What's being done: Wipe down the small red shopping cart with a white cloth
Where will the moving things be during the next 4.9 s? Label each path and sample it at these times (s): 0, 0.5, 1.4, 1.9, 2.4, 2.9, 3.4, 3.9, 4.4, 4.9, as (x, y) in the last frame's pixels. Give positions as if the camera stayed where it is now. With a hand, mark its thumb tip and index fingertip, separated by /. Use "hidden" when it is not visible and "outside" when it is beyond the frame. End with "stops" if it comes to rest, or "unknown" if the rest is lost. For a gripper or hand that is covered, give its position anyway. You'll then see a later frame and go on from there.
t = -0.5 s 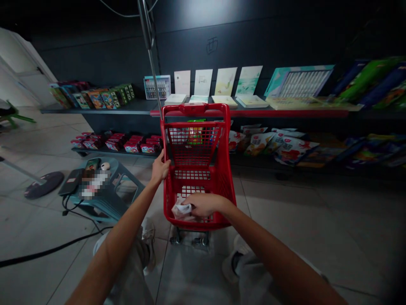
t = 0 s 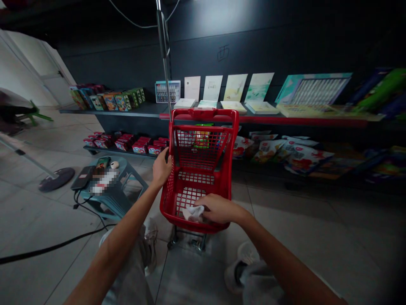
small red shopping cart: (199, 174) (200, 173) (203, 171) (211, 168) (221, 164) (217, 163) (220, 156) (220, 155) (223, 156) (230, 157)
white cloth: (192, 213) (203, 210) (211, 174) (202, 175) (175, 177) (206, 167) (248, 146) (250, 154) (247, 168) (210, 178)
left hand: (172, 156)/(171, 148) (199, 209)/(193, 217) (173, 198)/(164, 207) (158, 185)/(161, 185) (176, 189)/(173, 189) (173, 180)/(169, 183) (177, 172)/(173, 177) (183, 170)/(175, 176) (196, 176)/(185, 182) (196, 174)/(186, 180)
right hand: (207, 213)/(200, 216) (207, 215)/(206, 216) (220, 175)/(215, 175) (204, 177)/(206, 176) (178, 180)/(178, 179) (206, 167)/(211, 168) (252, 158)/(257, 139) (254, 165)/(259, 154) (249, 175)/(255, 168) (213, 185)/(213, 178)

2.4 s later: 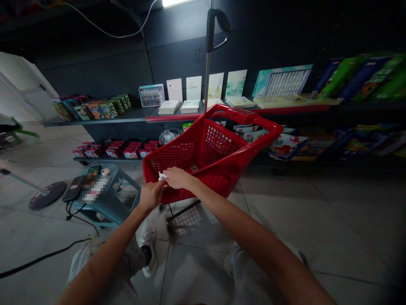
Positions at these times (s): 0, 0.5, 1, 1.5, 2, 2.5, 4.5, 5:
small red shopping cart: (203, 159) (200, 158) (202, 152) (202, 151) (204, 151) (210, 151) (208, 148) (209, 147)
white cloth: (162, 176) (190, 163) (223, 140) (226, 147) (227, 160) (195, 173) (202, 173) (194, 179)
left hand: (164, 187)/(162, 188) (161, 179)/(158, 183) (164, 171)/(161, 176) (169, 169)/(164, 176) (182, 173)/(173, 180) (182, 171)/(174, 178) (176, 167)/(176, 168) (174, 167)/(176, 169)
right hand: (165, 179)/(165, 178) (190, 163)/(195, 164) (227, 149)/(229, 132) (231, 156)/(233, 146) (229, 166)/(233, 159) (198, 179)/(197, 173) (198, 174)/(205, 172) unknown

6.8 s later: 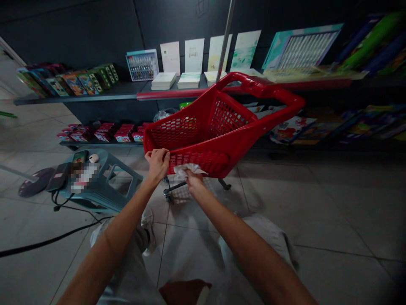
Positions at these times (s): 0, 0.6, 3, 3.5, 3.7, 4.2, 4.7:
small red shopping cart: (209, 131) (204, 132) (188, 139) (187, 137) (187, 142) (185, 140) (183, 138)
white cloth: (188, 170) (246, 146) hidden (194, 163) (230, 118) (262, 96) (231, 111)
left hand: (169, 153)/(171, 156) (159, 147)/(161, 153) (180, 179)/(164, 146) (176, 178)/(160, 144) (174, 175)/(159, 143) unknown
right hand: (186, 169)/(190, 168) (245, 145)/(249, 143) unknown

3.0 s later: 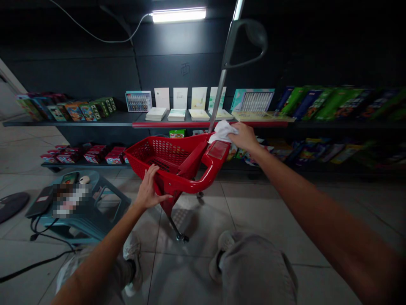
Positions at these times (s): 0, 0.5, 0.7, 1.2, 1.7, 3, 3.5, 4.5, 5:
small red shopping cart: (178, 163) (177, 161) (177, 165) (175, 163) (174, 162) (189, 168) (182, 168) (153, 172) (156, 168)
white cloth: hidden (182, 180) (207, 149) (227, 135) (208, 144) hidden (237, 143) (185, 164) (169, 174)

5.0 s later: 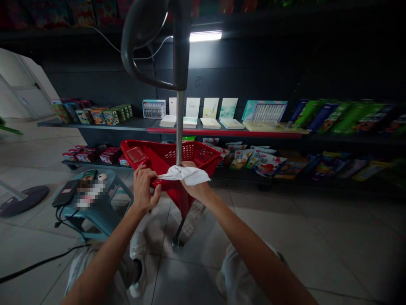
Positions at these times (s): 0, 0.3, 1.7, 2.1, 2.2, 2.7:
small red shopping cart: (174, 168) (180, 165) (179, 166) (183, 164) stops
white cloth: (185, 175) (183, 177) (199, 174) (172, 175) (170, 175) (164, 190)
left hand: (160, 184)/(158, 179) (153, 175)/(148, 171) (153, 165)/(155, 165) (157, 165)/(160, 166) (158, 165)/(162, 166) (156, 162)/(161, 167)
right hand: (177, 173)/(174, 171) (186, 174)/(182, 166) (196, 175)/(202, 160) (176, 176)/(174, 163) (174, 177)/(170, 164) (165, 192)/(159, 189)

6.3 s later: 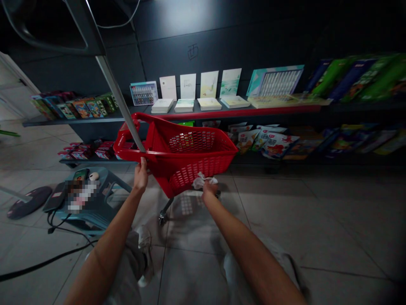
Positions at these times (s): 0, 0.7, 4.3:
white cloth: (203, 180) (211, 157) (185, 213)
right hand: (204, 178)/(206, 178) (216, 161)/(213, 154) (183, 208)/(187, 205)

